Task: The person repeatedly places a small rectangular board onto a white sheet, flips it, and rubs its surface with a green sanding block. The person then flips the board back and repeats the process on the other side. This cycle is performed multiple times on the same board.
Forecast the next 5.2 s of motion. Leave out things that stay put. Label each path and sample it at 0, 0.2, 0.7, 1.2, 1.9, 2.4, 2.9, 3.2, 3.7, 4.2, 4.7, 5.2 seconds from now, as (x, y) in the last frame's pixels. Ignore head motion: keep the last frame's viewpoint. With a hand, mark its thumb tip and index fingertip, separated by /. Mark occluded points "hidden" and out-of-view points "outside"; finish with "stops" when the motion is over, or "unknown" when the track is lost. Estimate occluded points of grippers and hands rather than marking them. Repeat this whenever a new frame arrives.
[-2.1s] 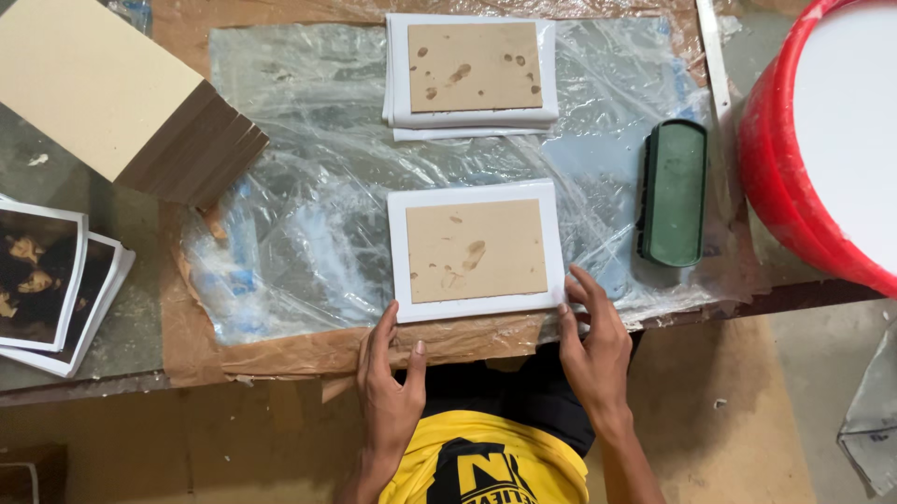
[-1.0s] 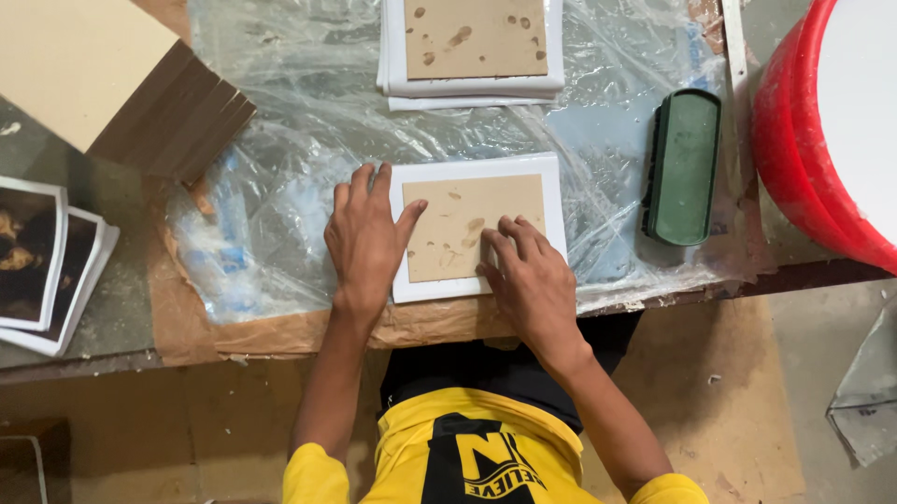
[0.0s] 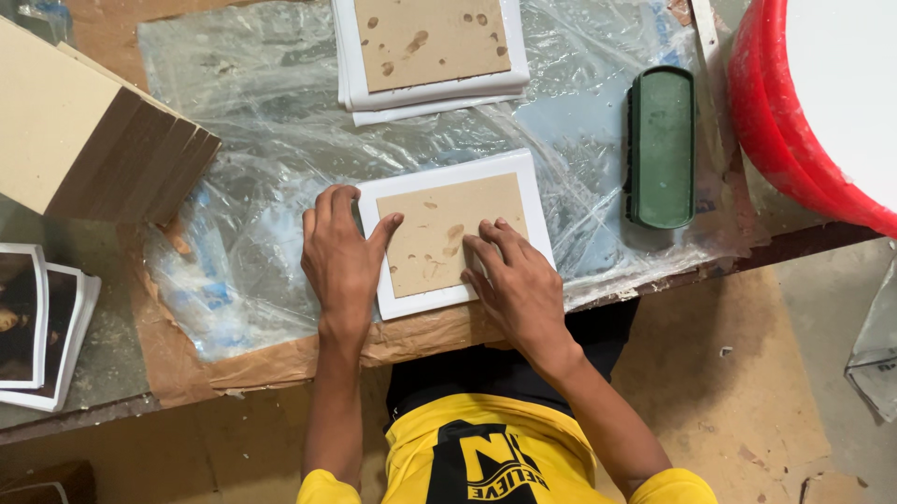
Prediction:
tan board backed with white paper: (454, 235) (454, 235) (454, 235) (452, 234) (451, 235) (465, 190) outside (465, 21) (440, 49) stops
white paper sheet: hidden hidden hidden hidden hidden hidden (454, 169) (454, 169) (454, 169) (454, 169) (450, 170) (431, 221)
left hand: (399, 220)/(356, 194) (400, 220)/(357, 194) (399, 219)/(357, 195) (398, 219)/(356, 207) (385, 209)/(371, 186) (410, 206)/(380, 135) outside (408, 33)/outside (339, 153)/(312, 113) (354, 212)/(335, 182) (373, 193)/(348, 157) (375, 281)/(347, 237)
right hand: (469, 270)/(470, 239) (468, 270)/(470, 239) (468, 271)/(470, 239) (468, 271)/(470, 239) (467, 269)/(470, 236) (536, 290)/(535, 263) (626, 329)/(626, 308) (618, 329)/(618, 305) (591, 292)/(594, 258) (527, 238)/(543, 190) (534, 250)/(548, 206) (531, 274)/(504, 259)

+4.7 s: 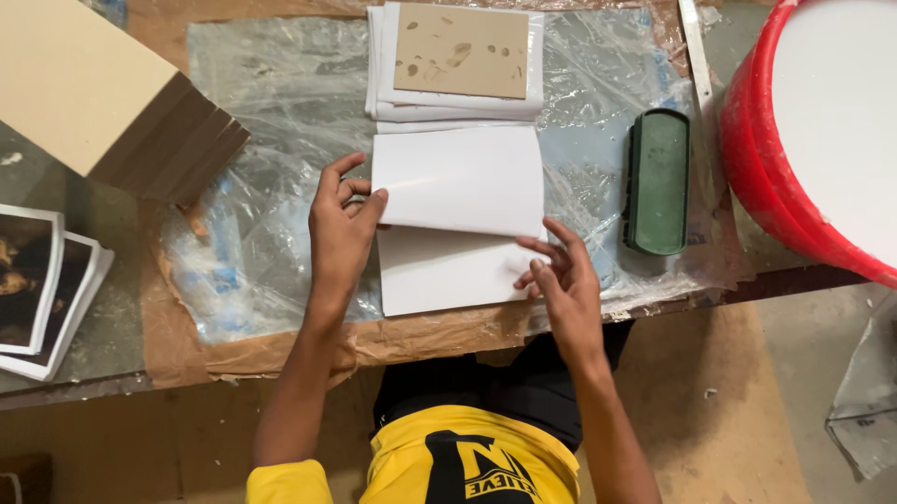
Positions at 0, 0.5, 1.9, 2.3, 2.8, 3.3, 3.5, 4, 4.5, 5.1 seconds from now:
green scrub brush: (657, 182) (657, 182) (657, 182) (657, 182) (668, 207) (673, 214) (631, 206) (672, 203) (615, 184) (615, 184)
white paper sheet: (458, 179) (435, 226) (453, 237) stops
left hand: (382, 195)/(361, 159) (377, 280)/(354, 236) (387, 289)/(365, 251) (392, 290)/(391, 241) (392, 286)/(392, 240) (394, 286)/(393, 239) (392, 287)/(391, 242) (397, 287)/(394, 241) (404, 286)/(402, 238) (406, 287)/(396, 238)
right hand: (532, 261)/(548, 221) (528, 285)/(503, 269) (536, 285)/(550, 264) (609, 208)/(650, 193) (620, 239)/(686, 216) (631, 244)/(691, 225) (581, 230)/(644, 208) (636, 227)/(688, 202) (607, 221)/(638, 180) (588, 211)/(642, 166)

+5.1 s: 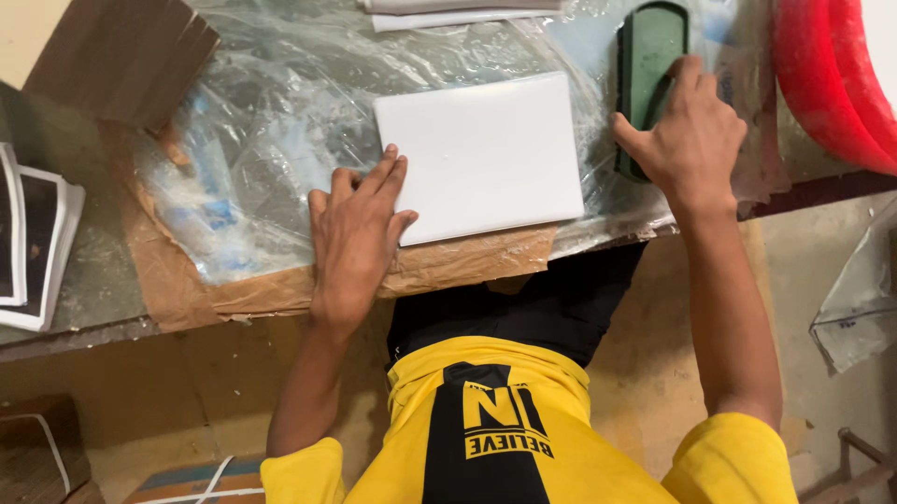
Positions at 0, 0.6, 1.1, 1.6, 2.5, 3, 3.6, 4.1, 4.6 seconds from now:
green scrub brush: (652, 87) (617, 105) (565, 134) (565, 129) (705, 55) (704, 75) stops
tan rectangular board: hidden hidden hidden hidden hidden hidden (357, 44) (486, 157) (484, 154)
left hand: (414, 216)/(399, 158) (411, 217)/(396, 160) (409, 214)/(394, 157) (585, 212)/(604, 167) unknown
right hand: (615, 121)/(687, 62) (585, 133)/(640, 38) (535, 169)/(563, 90) (574, 172)/(600, 82) (652, 89)/(707, 37) (579, 205)/(581, 170) (611, 218)/(586, 196) (558, 189)/(568, 155) (554, 183)/(562, 144)

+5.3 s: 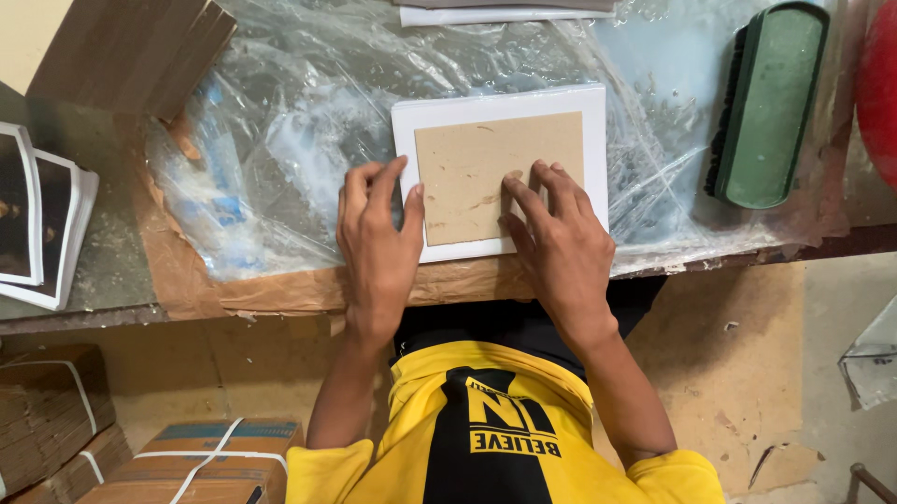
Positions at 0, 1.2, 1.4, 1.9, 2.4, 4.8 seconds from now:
white paper sheet: (500, 174) (500, 174) (500, 174) (503, 175) (508, 174) outside
tan rectangular board: (500, 179) (504, 184) (504, 184) (504, 182) (510, 178) outside
left hand: (418, 188)/(396, 154) (436, 159)/(400, 120) (435, 159)/(401, 122) (421, 148)/(399, 139) (421, 123)/(407, 116) outside
right hand: (510, 221)/(511, 180) (511, 221)/(515, 186) (510, 221)/(515, 187) (512, 219)/(516, 183) (514, 214)/(521, 176) outside

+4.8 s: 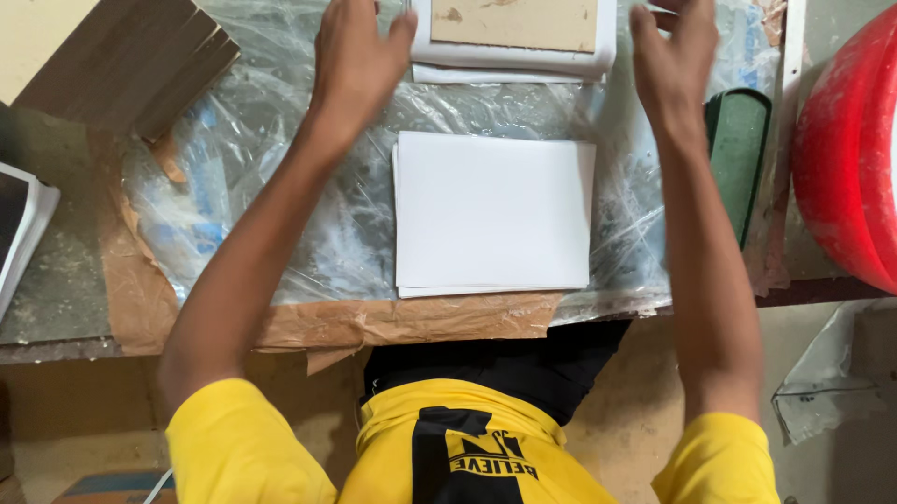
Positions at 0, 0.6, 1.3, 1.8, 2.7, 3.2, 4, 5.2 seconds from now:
white paper sheet: (493, 213) (493, 213) (480, 218) (489, 232) (485, 218) stops
left hand: (410, 14)/outside (417, 271)/(390, 214) (403, 246)/(379, 198) (407, 253)/(401, 231) (404, 259)/(390, 227) (409, 262)/(392, 221) (466, 356)/(485, 351) outside
right hand: (645, 9)/outside (575, 248)/(610, 203) (575, 268)/(608, 222) (568, 266)/(606, 222) (572, 258)/(598, 230) (572, 257)/(601, 234) (598, 306)/(635, 283) (661, 422)/(694, 404)

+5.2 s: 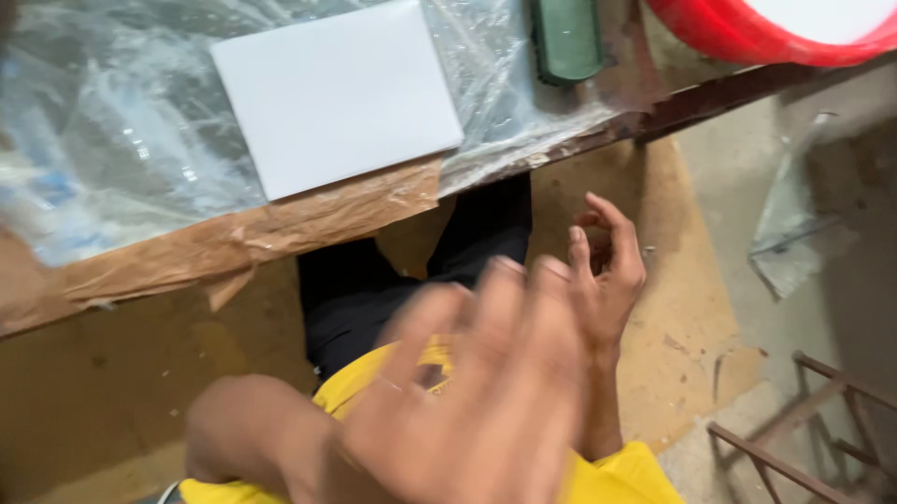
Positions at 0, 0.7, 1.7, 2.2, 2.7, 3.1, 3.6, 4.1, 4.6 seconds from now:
green scrub brush: (566, 28) outside (571, 86) (568, 47) (484, 39) (544, 37) (490, 67) (399, 53) (176, 129)
left hand: (520, 302)/(537, 266) (169, 293)/(182, 217) (269, 186)/(277, 160) (290, 144)/(249, 59) (302, 159)/(257, 86) (300, 166)/(255, 88) (293, 171)/(248, 90) (546, 132)/(507, 74) (510, 143)/(479, 84)
right hand: (577, 234)/(596, 200) (505, 23)/outside (541, 69)/(597, 25) (543, 18)/outside (480, 64)/outside (508, 38)/outside (451, 86)/(462, 26) (361, 86)/outside (140, 146)/(157, 40)

